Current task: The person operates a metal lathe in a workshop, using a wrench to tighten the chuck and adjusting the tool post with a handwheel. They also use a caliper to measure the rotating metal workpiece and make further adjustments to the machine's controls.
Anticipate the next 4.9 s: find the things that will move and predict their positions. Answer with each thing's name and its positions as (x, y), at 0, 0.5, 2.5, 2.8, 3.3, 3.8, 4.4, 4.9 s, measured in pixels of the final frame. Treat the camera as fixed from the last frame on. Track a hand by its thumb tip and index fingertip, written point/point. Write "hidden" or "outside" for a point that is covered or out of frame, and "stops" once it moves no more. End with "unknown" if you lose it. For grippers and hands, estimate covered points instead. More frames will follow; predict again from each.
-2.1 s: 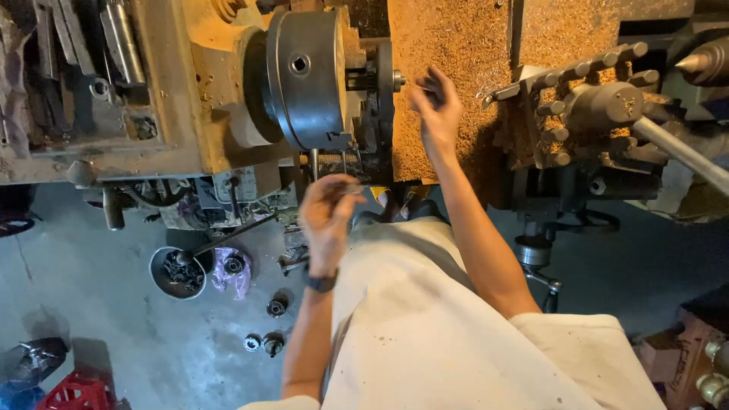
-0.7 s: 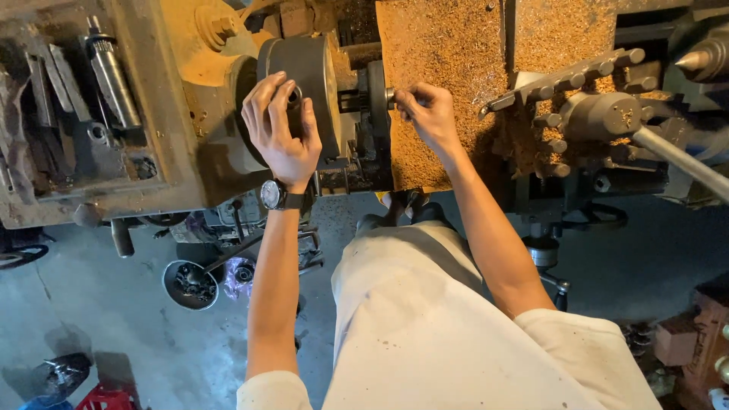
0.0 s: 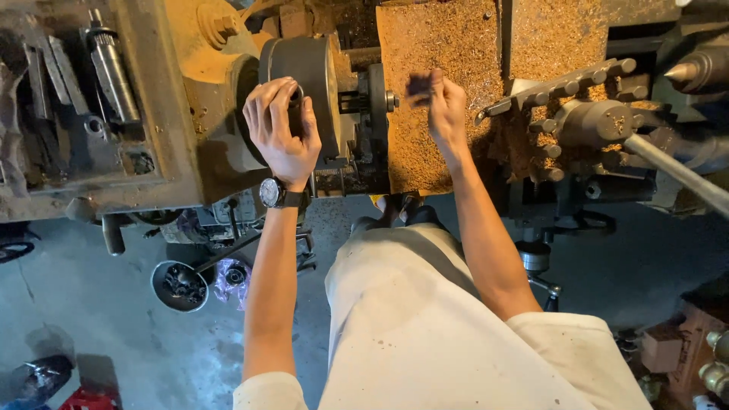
steel wrench: hidden hidden hidden hidden (370, 210) (409, 172) (396, 137) (397, 116)
round lathe chuck: (303, 98) (301, 101) hidden (308, 116) (301, 95) (297, 99) (292, 103) (291, 104)
right hand: (438, 74)/(410, 81) (430, 78)/(404, 84) (345, 217)/(346, 225) (362, 156)/(363, 156) (380, 225)/(380, 236) (413, 178)/(409, 190) (402, 134)/(397, 149) (405, 109)/(397, 120)

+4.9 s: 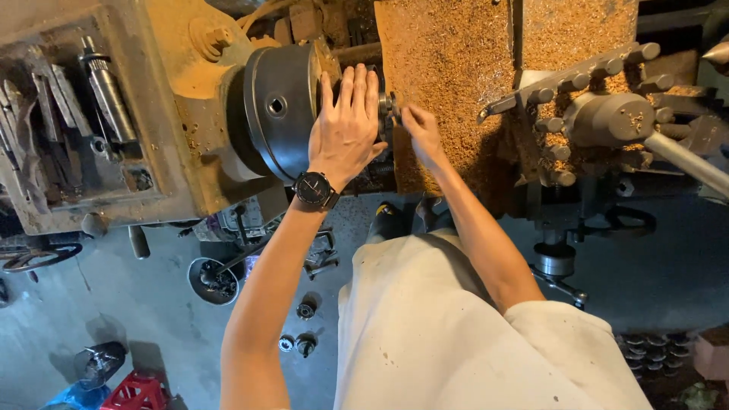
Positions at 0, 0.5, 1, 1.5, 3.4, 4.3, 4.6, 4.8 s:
steel wrench: (394, 117) (391, 124) (394, 135) (419, 186) hidden hidden hidden hidden
round lathe chuck: (287, 110) (286, 111) (286, 114) (289, 105) (303, 136) stops
short black control lever: hidden hidden hidden hidden (230, 225) (249, 219) stops
black carriage handwheel: (615, 222) (615, 222) (615, 222) (615, 222) (611, 224) (594, 219) (578, 214) (589, 225)
tool post with long steel handle: (606, 120) (606, 120) (606, 120) (606, 120) (606, 120) (606, 120) (502, 87) (507, 92)
left hand: (385, 146)/(372, 70) (386, 149)/(371, 72) (382, 149)/(367, 77) (384, 146)/(369, 69) (248, 235)/(244, 241) (505, 309)/(502, 310) (526, 302)/(520, 296) (533, 307)/(518, 296)
right hand: (401, 110)/(395, 122) (399, 119)/(396, 132) (400, 148)/(398, 161) (410, 200)/(404, 211) (645, 240)/(639, 247) (576, 254)/(572, 260) (590, 232)/(591, 241) (567, 256)/(562, 261)

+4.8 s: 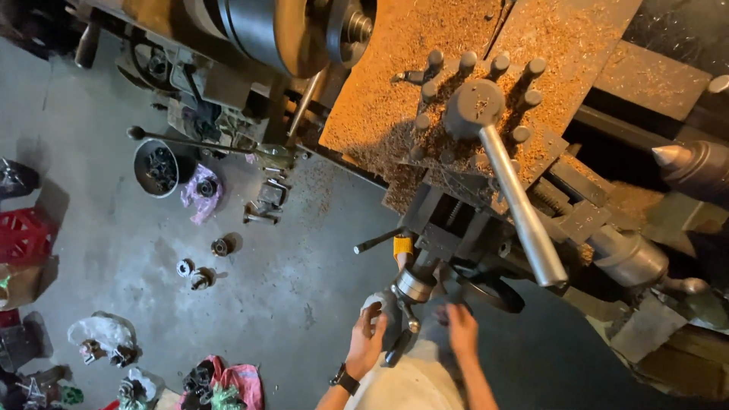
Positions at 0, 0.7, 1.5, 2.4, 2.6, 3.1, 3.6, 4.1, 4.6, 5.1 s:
black carriage handwheel: (487, 289) (465, 273) (454, 269) (445, 265) (446, 268) (444, 261) (449, 265) (449, 265) (449, 266) (456, 269)
chrome cross-slide crank with black grip: (406, 313) (378, 291) (361, 288) (373, 289) (368, 286) stops
tool post with long steel handle: (476, 107) (451, 96) (431, 103) (417, 95) (412, 94) stops
left hand: (383, 312)/(381, 303) (392, 314)/(370, 277) (360, 296)/(361, 273) (366, 287)/(361, 283) (365, 276)/(368, 257) (373, 283)/(368, 260) (373, 281)/(351, 260) (373, 284)/(348, 267) stops
right hand: (454, 306)/(447, 310) (448, 280)/(455, 276) (458, 290)/(458, 295) (442, 295)/(446, 304) (489, 296)/(490, 304) (451, 268)/(479, 278) (472, 272)/(484, 278) (477, 273)/(476, 276) (482, 276)/(487, 284) (477, 269)/(477, 271)

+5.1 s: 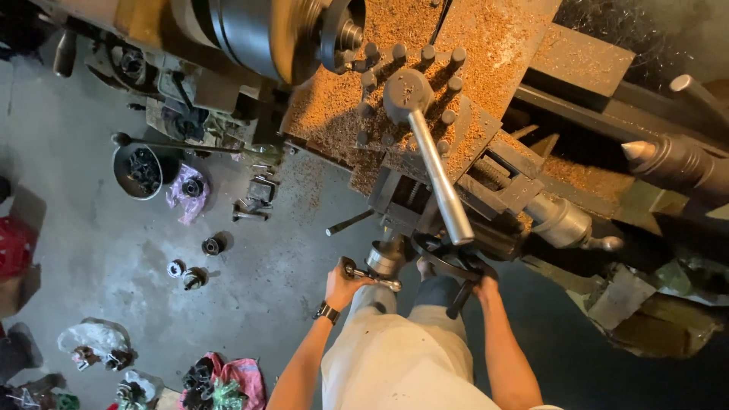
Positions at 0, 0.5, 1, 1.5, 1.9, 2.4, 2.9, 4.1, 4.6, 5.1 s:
tool post with long steel handle: (408, 95) (404, 79) (408, 72) (406, 71) (404, 71) (405, 73) (406, 76) (406, 77) (410, 74) (416, 75)
left hand: (378, 280)/(352, 267) (394, 289)/(367, 265) (453, 269)/(425, 266) (438, 258)/(419, 258) (431, 255)/(423, 257) (449, 269)/(420, 257) (437, 254)/(423, 252) (435, 255)/(424, 257) (453, 261)/(430, 263) (436, 262)/(427, 261)
right hand: (473, 257)/(473, 259) (470, 285)/(483, 278) (462, 284)/(476, 288) (448, 285)/(465, 290) (469, 289)/(476, 288) (455, 281)/(467, 287) (462, 290)/(473, 285) (471, 289)/(482, 280) (450, 278)/(466, 288) (465, 289)/(475, 284)

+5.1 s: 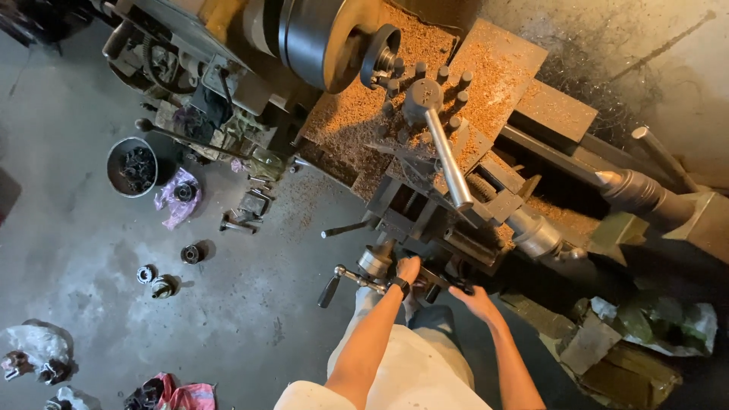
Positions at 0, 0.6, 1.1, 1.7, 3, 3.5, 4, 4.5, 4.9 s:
black carriage handwheel: (439, 277) (427, 271) (417, 267) (419, 268) (415, 263) (418, 263) (424, 267) (427, 273) (436, 281)
left hand: (423, 267)/(415, 268) (418, 288)/(417, 287) (338, 258)/(343, 255) (346, 264)/(345, 260) (365, 289)/(346, 264) (363, 286)/(345, 267) (364, 285)/(345, 265) (413, 280)/(412, 263) (424, 282)/(420, 271)
right hand: (449, 290)/(458, 291) (431, 280)/(450, 289) (413, 275)/(432, 288) (414, 273)/(436, 286) (404, 266)/(426, 283) (407, 265)/(426, 285) (451, 280)/(458, 287) (460, 289)/(462, 292) (448, 298)/(456, 295)

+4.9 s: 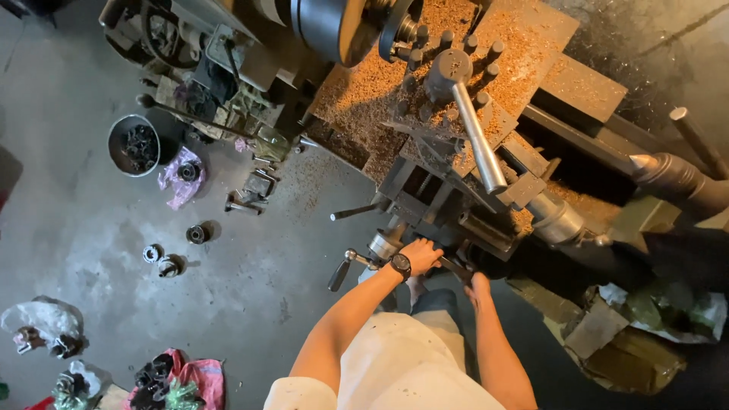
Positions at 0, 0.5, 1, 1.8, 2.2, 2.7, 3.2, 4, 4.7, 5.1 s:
tool post with long steel handle: (450, 72) (444, 71) (438, 68) (437, 66) (438, 67) (436, 70) (434, 70) (428, 76) stops
left hand: (441, 265)/(437, 254) (452, 272)/(447, 263) (463, 269)/(457, 269) (453, 269)/(440, 259) (457, 273)/(447, 261) (462, 275)/(454, 269) (448, 269)/(442, 259) (461, 280)/(456, 271) (452, 274)/(444, 263) (460, 280)/(452, 269)
right hand: (462, 282)/(469, 278) (467, 270)/(472, 271) (471, 269)/(469, 272) (456, 285)/(466, 278) (477, 265)/(474, 270) (470, 271)/(470, 272) (454, 290)/(465, 276) (456, 276)/(467, 275) (469, 283)/(475, 279) (466, 274)/(470, 277)

